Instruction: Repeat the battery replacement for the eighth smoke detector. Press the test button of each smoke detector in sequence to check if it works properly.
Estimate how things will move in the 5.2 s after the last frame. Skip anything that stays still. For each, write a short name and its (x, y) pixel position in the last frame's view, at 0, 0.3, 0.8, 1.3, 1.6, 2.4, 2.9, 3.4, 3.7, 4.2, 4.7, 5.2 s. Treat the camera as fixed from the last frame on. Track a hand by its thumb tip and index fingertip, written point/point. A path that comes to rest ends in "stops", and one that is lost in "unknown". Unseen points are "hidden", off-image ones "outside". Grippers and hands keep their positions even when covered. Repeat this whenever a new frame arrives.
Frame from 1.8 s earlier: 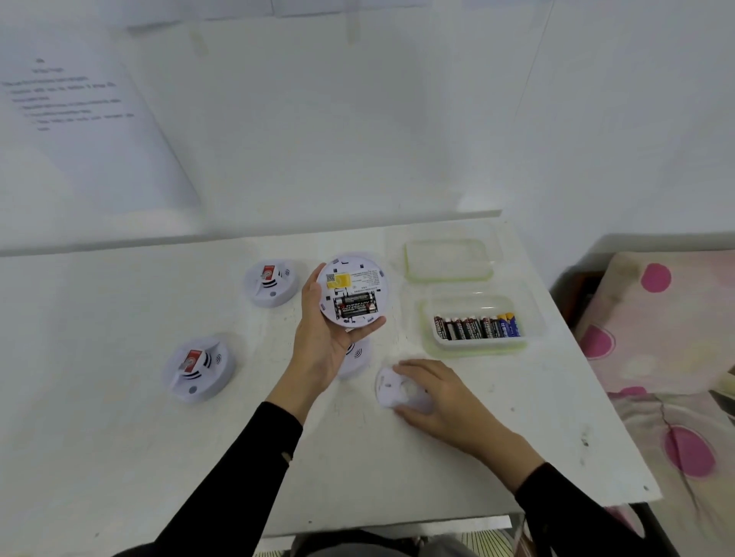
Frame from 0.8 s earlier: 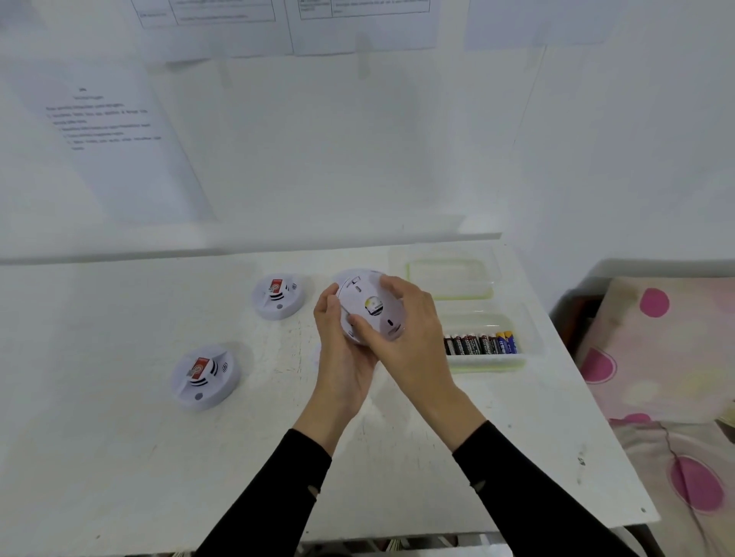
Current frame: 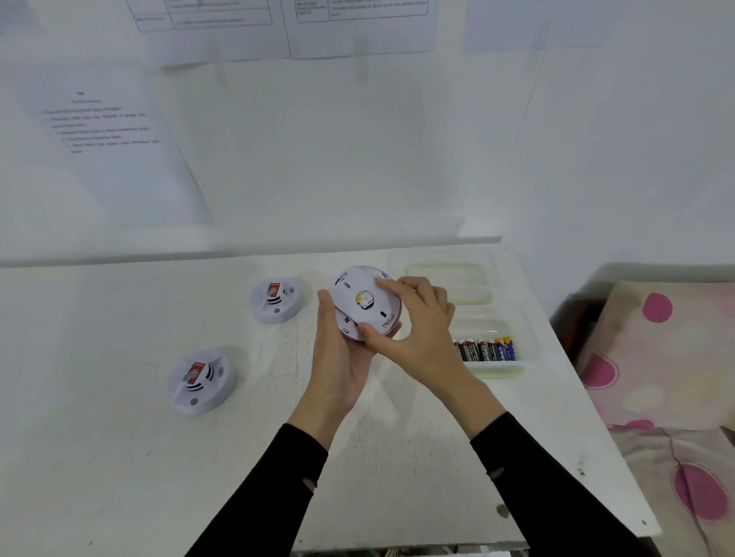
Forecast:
white round smoke detector: (364, 302) (363, 297) (361, 294) (360, 291) (360, 292) (351, 300) (355, 293) (328, 290) (244, 280) (158, 291) (181, 296) (184, 291)
white plastic mounting plate: (365, 300) (363, 296) (364, 293) (362, 291) (364, 288) (354, 295) (356, 290) (333, 285) hidden hidden hidden hidden
left hand: (327, 291)/(364, 282) (325, 284)/(359, 278) (326, 288)/(358, 278) (338, 280)/(349, 277) (338, 282)/(347, 276) (319, 269)/(352, 266) (328, 271)/(348, 256) (308, 274)/(331, 255) (266, 295)/(216, 250) (167, 319)/(149, 267) (186, 319)/(180, 276) (166, 294)/(175, 282)
right hand: (360, 325)/(376, 283) (356, 321)/(375, 280) (357, 319)/(376, 278) (354, 315)/(373, 276) (360, 312)/(375, 272) (342, 317)/(362, 277) (335, 303)/(370, 275) (317, 293)/(346, 270) (277, 259)/(256, 271) (187, 281)/(185, 286) (173, 316)/(204, 281) (175, 307)/(202, 271)

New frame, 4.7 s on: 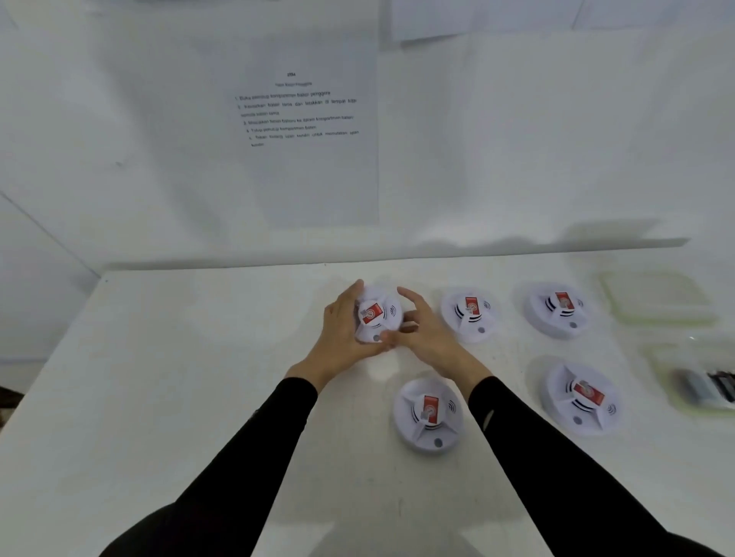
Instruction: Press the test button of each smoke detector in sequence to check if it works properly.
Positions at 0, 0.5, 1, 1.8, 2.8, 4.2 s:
left hand: (397, 343)/(360, 288) (357, 311)/(354, 294) stops

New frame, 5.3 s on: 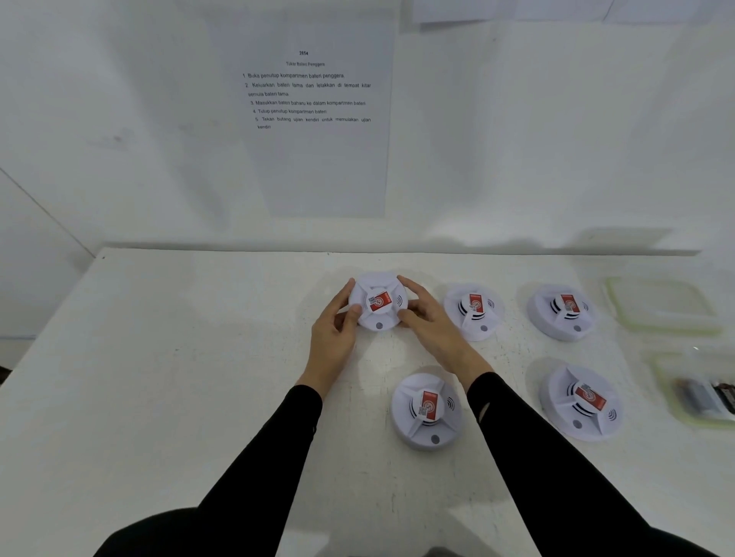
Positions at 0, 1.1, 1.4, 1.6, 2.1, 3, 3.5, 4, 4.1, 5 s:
left hand: (358, 304)/(351, 281) (357, 306)/(352, 282) (358, 305)/(352, 282) (357, 305)/(352, 282) (358, 305)/(351, 281) (357, 309)/(348, 287) (348, 305)/(349, 287) (448, 314)/(431, 296) (455, 310)/(441, 298) (466, 315)/(448, 286)
right hand: (398, 311)/(397, 279) (399, 311)/(398, 278) (399, 311)/(398, 279) (399, 310)/(398, 279) (398, 311)/(397, 279) (400, 312)/(400, 290) (414, 311)/(410, 290) (487, 323)/(498, 300) (484, 328)/(485, 307) (487, 329)/(490, 283)

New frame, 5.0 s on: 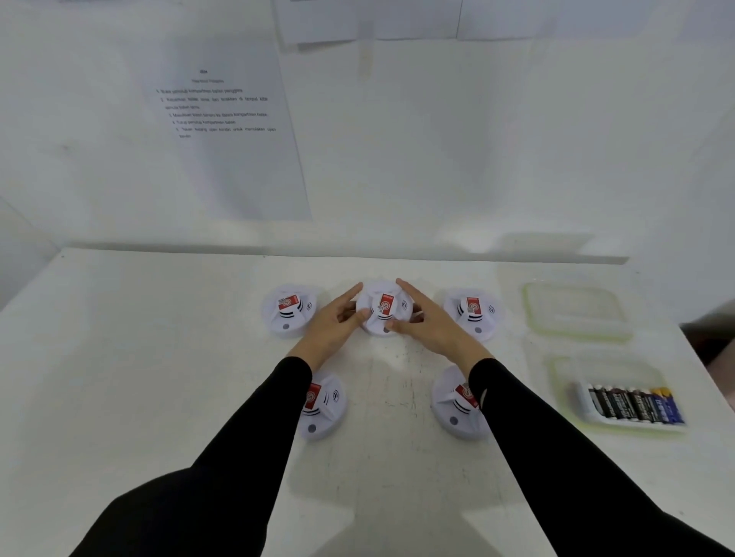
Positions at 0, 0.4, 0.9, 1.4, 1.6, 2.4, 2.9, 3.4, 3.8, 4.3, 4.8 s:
left hand: (370, 311)/(361, 284) (369, 310)/(365, 283) (368, 310)/(365, 283) (369, 311)/(366, 283) (369, 311)/(366, 284) (369, 311)/(365, 284) (368, 313)/(366, 285) (367, 313)/(365, 285) (367, 312)/(365, 285) (368, 308)/(363, 300) (375, 303)/(379, 282)
right hand: (385, 323)/(399, 282) (384, 323)/(397, 280) (387, 315)/(397, 279) (407, 307)/(400, 283) (408, 306)/(400, 284) (407, 306)/(400, 283) (408, 306)/(400, 284) (408, 306)/(400, 284) (407, 307)/(399, 285) (408, 306)/(399, 284) (427, 313)/(409, 297)

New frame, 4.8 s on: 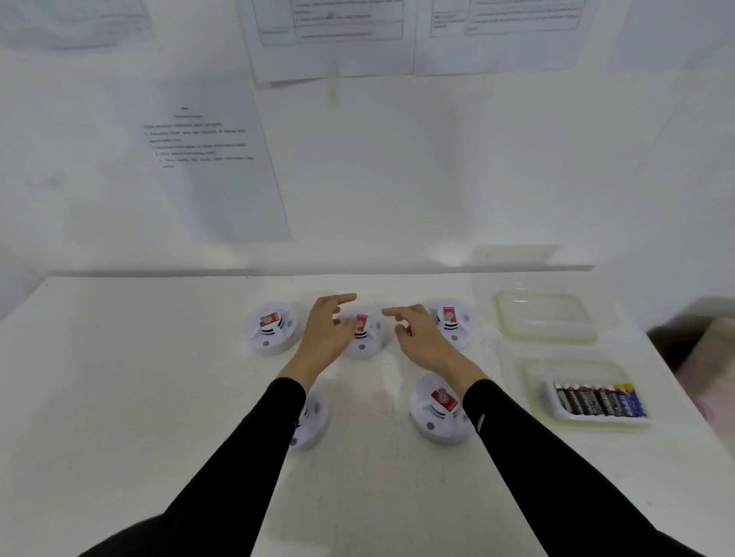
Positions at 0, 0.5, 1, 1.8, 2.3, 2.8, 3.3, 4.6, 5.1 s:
left hand: (351, 320)/(355, 299) (432, 326)/(422, 329) (434, 334)/(427, 312) stops
right hand: (402, 326)/(384, 312) (451, 329)/(461, 332) (459, 344)/(474, 317) (461, 340)/(474, 309) (460, 339)/(474, 308) (467, 330)/(473, 308) (475, 330)/(474, 311) stops

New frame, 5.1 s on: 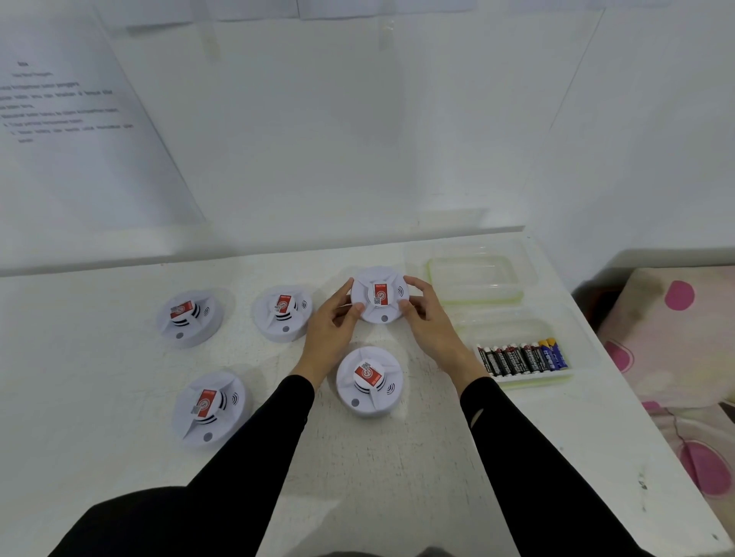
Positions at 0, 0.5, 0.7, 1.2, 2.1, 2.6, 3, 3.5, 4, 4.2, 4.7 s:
white round smoke detector: (379, 294) (380, 295) (381, 301) (380, 308) (377, 319) stops
left hand: (360, 305)/(352, 281) (361, 304)/(354, 283) (360, 305)/(354, 290) (361, 303)/(346, 290) (331, 398)/(328, 377) stops
right hand: (402, 300)/(401, 279) (402, 300)/(402, 279) (402, 300)/(404, 284) (402, 304)/(410, 290) (360, 420)/(383, 365) (362, 423)/(382, 371) stops

